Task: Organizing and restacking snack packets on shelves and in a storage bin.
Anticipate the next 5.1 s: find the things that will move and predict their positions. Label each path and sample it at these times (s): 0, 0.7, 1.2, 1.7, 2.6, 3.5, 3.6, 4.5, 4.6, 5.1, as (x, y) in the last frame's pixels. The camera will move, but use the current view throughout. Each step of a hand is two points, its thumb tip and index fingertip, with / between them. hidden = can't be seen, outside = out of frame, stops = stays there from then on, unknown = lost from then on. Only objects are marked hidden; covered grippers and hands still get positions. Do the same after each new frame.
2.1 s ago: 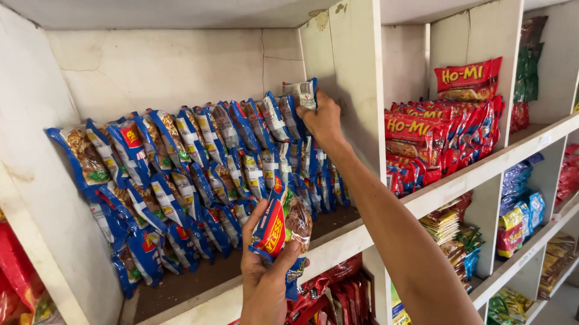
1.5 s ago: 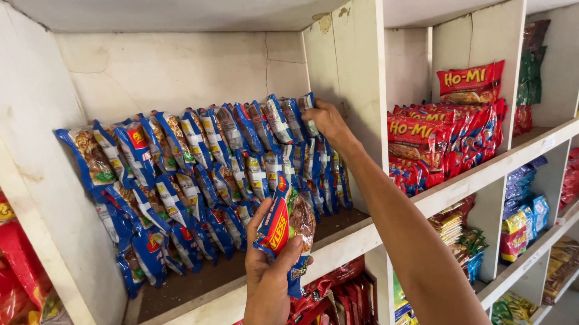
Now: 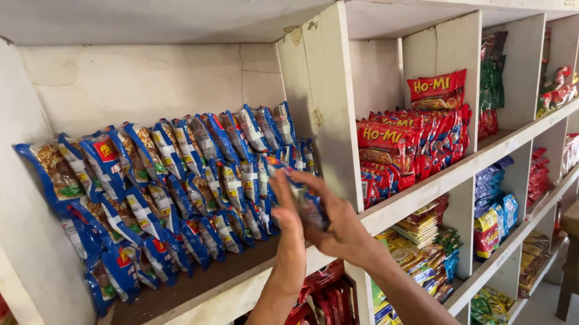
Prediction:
blue instant noodle packet: (300, 195) (307, 94) (294, 104) (294, 109) (298, 119) (298, 119) (298, 119) hidden hidden hidden
left hand: (270, 213)/(274, 173) (281, 136)/(297, 124) (276, 143)/(284, 117) (293, 149)/(288, 122) (295, 161)/(294, 136) (305, 192)/(302, 168) (313, 197)/(308, 172) outside outside outside
right hand: (302, 232)/(296, 176) (305, 111)/(319, 77) (292, 108)/(291, 99) (293, 111)/(286, 110) (310, 95)/(299, 110) (308, 100)/(299, 112) (310, 99)/(304, 116) (440, 281)/(427, 272) outside/(457, 320) outside

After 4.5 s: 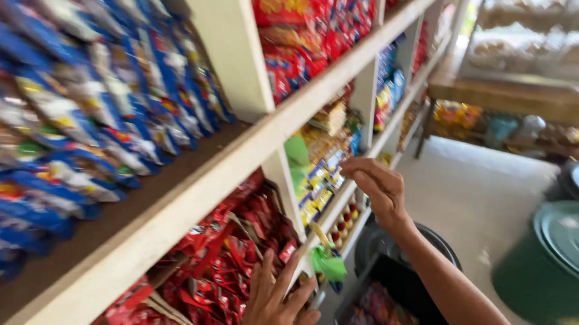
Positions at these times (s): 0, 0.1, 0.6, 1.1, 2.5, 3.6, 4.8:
left hand: (317, 311)/(310, 280) outside/(320, 310) outside outside outside outside outside
right hand: (358, 173)/(346, 167) (383, 201)/(370, 199) outside outside outside outside outside/(396, 323)

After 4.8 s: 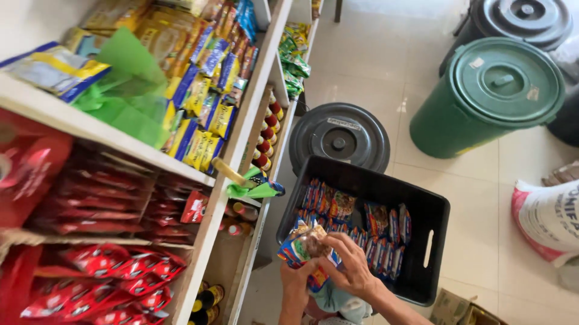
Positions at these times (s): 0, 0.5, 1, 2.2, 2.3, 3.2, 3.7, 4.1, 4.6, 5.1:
blue instant noodle packet: (313, 248) (303, 288) (293, 311) (269, 300) (263, 308) (257, 308) (241, 312) (246, 316) outside (242, 322)
blue instant noodle packet: (294, 253) (269, 287) (260, 298) (234, 313) (232, 308) (234, 323) outside outside outside outside
left hand: (318, 258)/(306, 241) (301, 303)/(294, 272) outside/(279, 284) (270, 319)/(249, 280) (267, 316)/(245, 279) outside/(236, 296) (251, 321)/(234, 301) (224, 319)/(229, 295) outside outside/(225, 305)
right hand: (319, 264)/(321, 241) (310, 239)/(301, 219) (306, 220)/(304, 232) (264, 240)/(265, 244) (257, 265)/(257, 255) (257, 283)/(251, 264) (242, 314)/(237, 282) (238, 316)/(228, 292) outside/(237, 310) outside/(226, 308)

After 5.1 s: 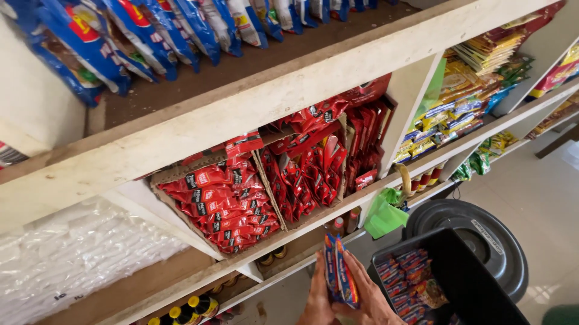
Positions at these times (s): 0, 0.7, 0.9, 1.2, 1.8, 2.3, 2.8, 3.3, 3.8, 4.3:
blue instant noodle packet: (345, 271) (349, 252) (349, 256) (330, 251) (320, 259) (318, 252) (315, 278) (342, 299) (350, 292) (344, 289)
blue instant noodle packet: (331, 268) (333, 253) (328, 252) (313, 238) (307, 259) (305, 257) (301, 274) (327, 275) (332, 268) (327, 264)
left hand: (317, 255)/(340, 251) (365, 291)/(321, 231) (362, 300)/(319, 225) (317, 253)/(307, 218) (286, 258)/(303, 235) (327, 270)/(303, 249) (316, 288)/(306, 263) (336, 296)/(328, 266) (342, 289)/(336, 261) (333, 280)/(328, 255)
right hand: (334, 310)/(345, 252) (341, 284)/(353, 232) (349, 259)/(351, 229) (317, 284)/(338, 229) (318, 280)/(325, 245) (319, 291)/(322, 263) (337, 277)/(348, 254) (369, 246)/(366, 259) (372, 250)/(371, 261) (368, 262)/(365, 264)

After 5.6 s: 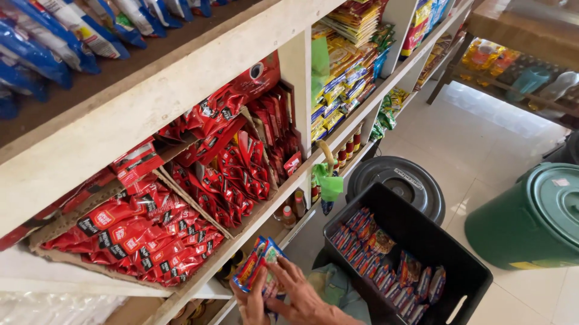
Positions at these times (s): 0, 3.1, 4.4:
blue instant noodle packet: (267, 269) outside outside
blue instant noodle packet: (250, 266) (205, 124) (99, 2)
left hand: (262, 270)/(246, 265) (209, 138)/(165, 119) (114, 8)/outside
right hand: (272, 298)/(272, 261) outside outside

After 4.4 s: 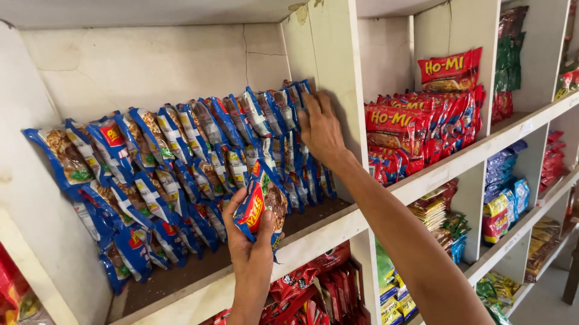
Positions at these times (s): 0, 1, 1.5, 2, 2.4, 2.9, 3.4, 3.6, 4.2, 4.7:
blue instant noodle packet: (262, 208) (253, 209) (248, 240) (232, 247) (207, 187) (42, 75) (44, 69) (39, 65) (45, 87) (38, 84)
left hand: (268, 211)/(245, 192) (241, 207)/(231, 192) (232, 266)/(234, 217) (189, 299)/(201, 219) (131, 266)/(137, 197) (117, 189)/(56, 160) (116, 167)/(46, 136) (123, 172)/(49, 137) (130, 175)/(54, 142) (130, 177)/(53, 139)
right hand: (302, 117)/(304, 91) (259, 149)/(258, 117) (252, 246)/(246, 194) (247, 311)/(241, 225) (204, 213)/(222, 159) (36, 93)/(42, 34) (43, 80)/(44, 27) (50, 80)/(46, 28) (43, 62)/(58, 49) (40, 81)/(26, 37)

